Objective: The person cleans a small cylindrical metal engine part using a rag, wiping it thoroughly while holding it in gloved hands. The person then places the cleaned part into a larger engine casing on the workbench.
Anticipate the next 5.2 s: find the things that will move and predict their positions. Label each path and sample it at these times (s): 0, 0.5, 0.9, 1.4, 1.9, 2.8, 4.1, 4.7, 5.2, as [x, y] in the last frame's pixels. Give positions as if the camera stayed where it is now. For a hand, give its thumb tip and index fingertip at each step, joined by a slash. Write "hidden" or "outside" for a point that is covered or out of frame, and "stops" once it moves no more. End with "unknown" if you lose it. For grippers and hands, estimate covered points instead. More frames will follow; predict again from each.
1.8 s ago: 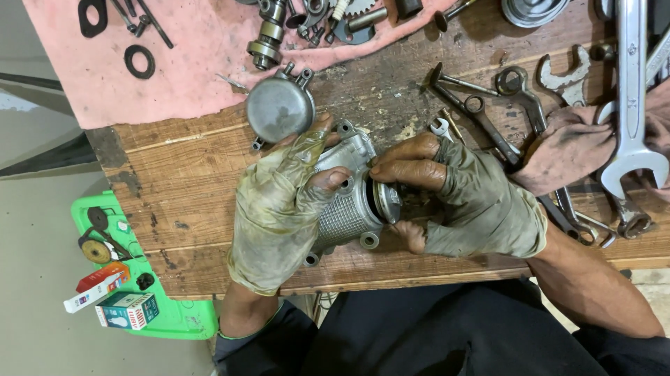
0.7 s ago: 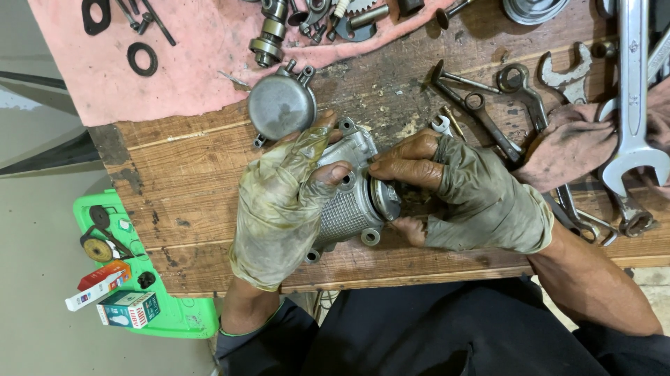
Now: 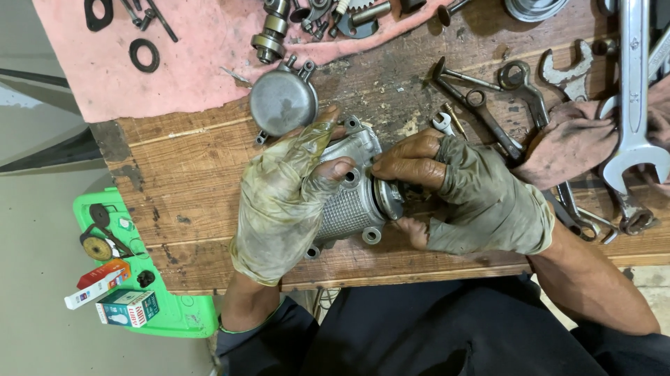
left hand: [347, 161]/[334, 112] [348, 164]/[336, 117] [348, 167]/[336, 117] [346, 165]/[336, 118] [348, 164]/[337, 120] [365, 175]/[341, 121] [376, 183]/[359, 132] [376, 181]/[348, 115] [374, 177]/[352, 119]
right hand: [402, 228]/[382, 168] [394, 223]/[379, 160] [395, 216]/[374, 171] [396, 216]/[372, 173] [397, 218]/[371, 168] [396, 214]/[379, 170] [396, 217]/[374, 167] [398, 220]/[377, 166] [402, 222]/[378, 164]

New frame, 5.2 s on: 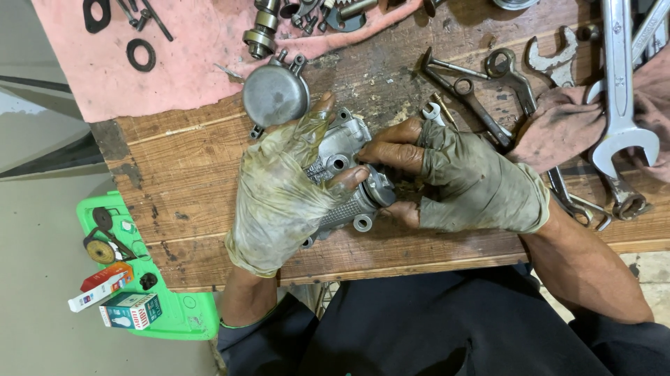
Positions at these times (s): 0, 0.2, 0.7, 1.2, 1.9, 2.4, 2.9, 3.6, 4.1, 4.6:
small metal piston with rings: [379, 187] [377, 187] [378, 188] [379, 187] [380, 186] [368, 190] [366, 183] stops
left hand: [364, 164]/[340, 106] [361, 164]/[329, 100] [362, 165]/[331, 99] [363, 164]/[329, 95] [362, 162]/[331, 95] [338, 153]/[314, 98] stops
right hand: [392, 207]/[365, 150] [387, 204]/[362, 153] [388, 207]/[367, 154] [392, 203]/[370, 157] [388, 205]/[363, 151] [379, 210]/[353, 159] [373, 209]/[358, 151] stops

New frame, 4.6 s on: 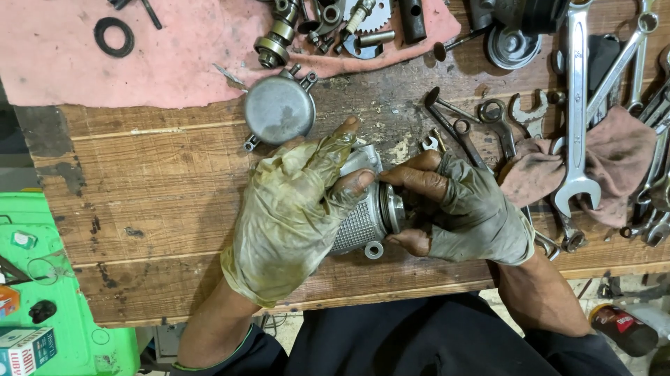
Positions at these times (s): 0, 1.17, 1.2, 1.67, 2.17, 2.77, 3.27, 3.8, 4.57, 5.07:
right hand: [393, 238]/[384, 176] [396, 235]/[385, 180] [396, 236]/[384, 180] [394, 234]/[382, 179] [397, 234]/[387, 177] [395, 242]/[386, 167] [403, 230]/[387, 191] [407, 232]/[392, 186] stops

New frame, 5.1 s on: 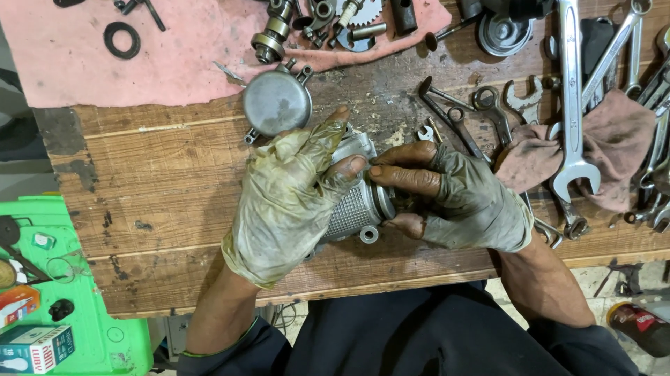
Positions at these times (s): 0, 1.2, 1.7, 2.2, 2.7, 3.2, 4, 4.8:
silver engine cylinder block: [339, 195] [339, 195] [339, 195] [338, 195] [340, 195] [339, 196] [338, 202] [353, 215]
small metal piston with rings: [384, 196] [383, 196] [384, 191] [383, 197] [384, 191] [385, 192] [386, 198] [401, 218]
left hand: [359, 163]/[343, 108] [360, 165]/[342, 108] [361, 165]/[342, 107] [361, 163]/[345, 109] [362, 166]/[344, 106] [360, 162]/[342, 108] [361, 165]/[343, 110] [385, 191]/[372, 131]
right hand: [394, 218]/[376, 170] [387, 215]/[376, 171] [387, 223]/[379, 157] [385, 209]/[374, 170] [386, 223]/[376, 160] [390, 215]/[383, 153] [382, 227]/[377, 165] [404, 234]/[397, 190]

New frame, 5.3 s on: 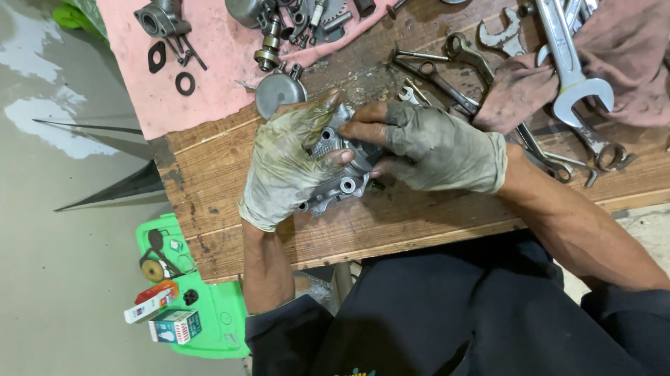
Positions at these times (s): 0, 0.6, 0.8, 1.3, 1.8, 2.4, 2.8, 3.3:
left hand: [353, 150]/[334, 95] [347, 147]/[332, 96] [346, 146]/[330, 94] [346, 146]/[331, 94] [345, 144]/[330, 94] [347, 140]/[332, 91] [335, 132]/[329, 93] [322, 126]/[326, 92]
right hand: [369, 168]/[344, 130] [360, 176]/[346, 124] [358, 182]/[351, 116] [358, 187]/[352, 119] [358, 184]/[346, 121] [354, 175]/[347, 122] [363, 159]/[340, 126] [363, 172]/[337, 123]

